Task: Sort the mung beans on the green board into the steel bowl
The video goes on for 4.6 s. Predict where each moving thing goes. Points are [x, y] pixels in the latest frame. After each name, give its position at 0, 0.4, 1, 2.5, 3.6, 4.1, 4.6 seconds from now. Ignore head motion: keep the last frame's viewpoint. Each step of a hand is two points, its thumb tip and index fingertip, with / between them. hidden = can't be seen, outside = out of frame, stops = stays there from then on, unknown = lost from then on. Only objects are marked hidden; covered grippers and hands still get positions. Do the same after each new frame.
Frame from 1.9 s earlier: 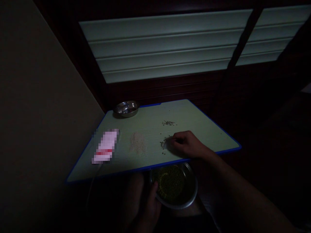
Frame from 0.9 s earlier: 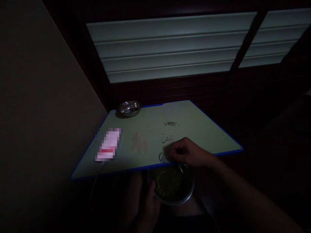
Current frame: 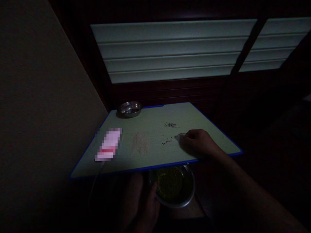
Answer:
clear plastic scraper: [180, 137] [177, 141] [166, 143] [174, 137] [174, 139] [174, 140] [172, 143]
left hand: [148, 181]/[150, 173] [154, 181]/[152, 172] stops
right hand: [185, 138]/[185, 142] [182, 143]/[183, 146] [169, 148]/[169, 150] [179, 138]/[178, 141] [179, 140]/[178, 143] [179, 141]/[178, 144] [179, 145]/[177, 147]

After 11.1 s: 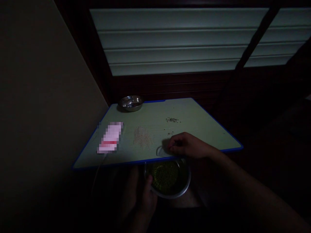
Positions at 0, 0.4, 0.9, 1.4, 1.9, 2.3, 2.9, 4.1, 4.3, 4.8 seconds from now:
clear plastic scraper: [162, 150] [176, 129] [171, 131] [170, 134] [170, 134] [168, 135] [168, 136] [167, 142] stops
scattered mung beans: [169, 133] [169, 133] [166, 133] [165, 136] [166, 136] [165, 138] [164, 140] [162, 143] stops
left hand: [150, 174]/[145, 165] [152, 174]/[147, 164] [152, 174]/[149, 164] [154, 174]/[153, 166] [154, 174]/[154, 166] unknown
right hand: [170, 150]/[170, 151] [180, 130]/[177, 131] [177, 131]/[173, 132] [177, 134]/[175, 135] [175, 135]/[173, 136] [174, 136]/[171, 136] [174, 137]/[172, 138] [174, 142]/[171, 143] [173, 141]/[169, 140] [172, 142]/[168, 141]

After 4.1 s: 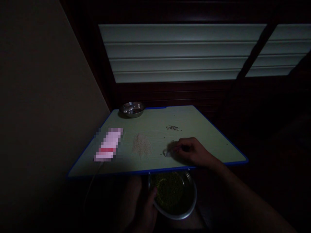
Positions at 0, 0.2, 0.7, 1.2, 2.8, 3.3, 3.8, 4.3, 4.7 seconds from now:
clear plastic scraper: [169, 151] [166, 149] [167, 150] [160, 152] [172, 142] [172, 147] [177, 145] [167, 145] [154, 141]
scattered mung beans: [162, 153] [162, 153] [163, 155] [161, 158] [166, 143] hidden hidden hidden hidden
left hand: [155, 187]/[149, 174] [154, 186]/[149, 175] [154, 186]/[147, 175] [147, 184]/[142, 173] [153, 187]/[147, 174] [153, 186]/[150, 175] stops
right hand: [175, 152]/[172, 153] [174, 150]/[170, 150] [173, 152]/[169, 150] [167, 153]/[169, 156] [177, 144]/[177, 147] [178, 147]/[180, 151] [182, 149]/[183, 152] [170, 150]/[171, 153] [155, 144]/[156, 148]

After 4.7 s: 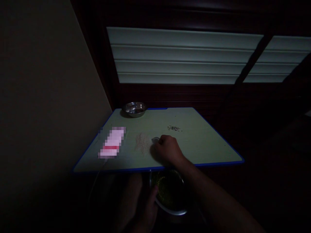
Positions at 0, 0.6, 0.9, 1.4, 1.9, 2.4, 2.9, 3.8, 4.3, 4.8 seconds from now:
clear plastic scraper: [156, 140] [169, 133] [175, 130] [177, 143] [159, 142] [168, 133] [169, 145] [175, 154] [168, 157] [161, 141]
right hand: [157, 143]/[158, 147] [176, 135]/[174, 136] [179, 134]/[178, 136] [182, 148]/[180, 148] [163, 146]/[162, 147] [175, 134]/[172, 134] [176, 144]/[171, 146] [182, 154]/[181, 155] [176, 156]/[175, 158] [165, 145]/[164, 144]

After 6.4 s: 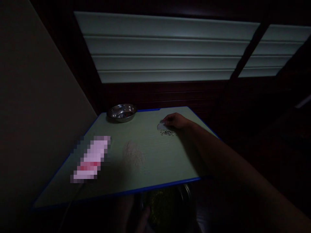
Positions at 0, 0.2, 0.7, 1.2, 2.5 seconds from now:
clear plastic scraper: [162, 126] [162, 129] [162, 135] [162, 140] [160, 145]
small pile of mung beans: [167, 133] [166, 134] [166, 140] [166, 146] [166, 152]
left hand: [143, 198]/[145, 191] [143, 198]/[146, 191] [147, 202]/[146, 188] stops
right hand: [165, 126]/[162, 123] [165, 129]/[162, 126] [166, 134]/[162, 131] [166, 138]/[162, 136] [161, 144]/[158, 143]

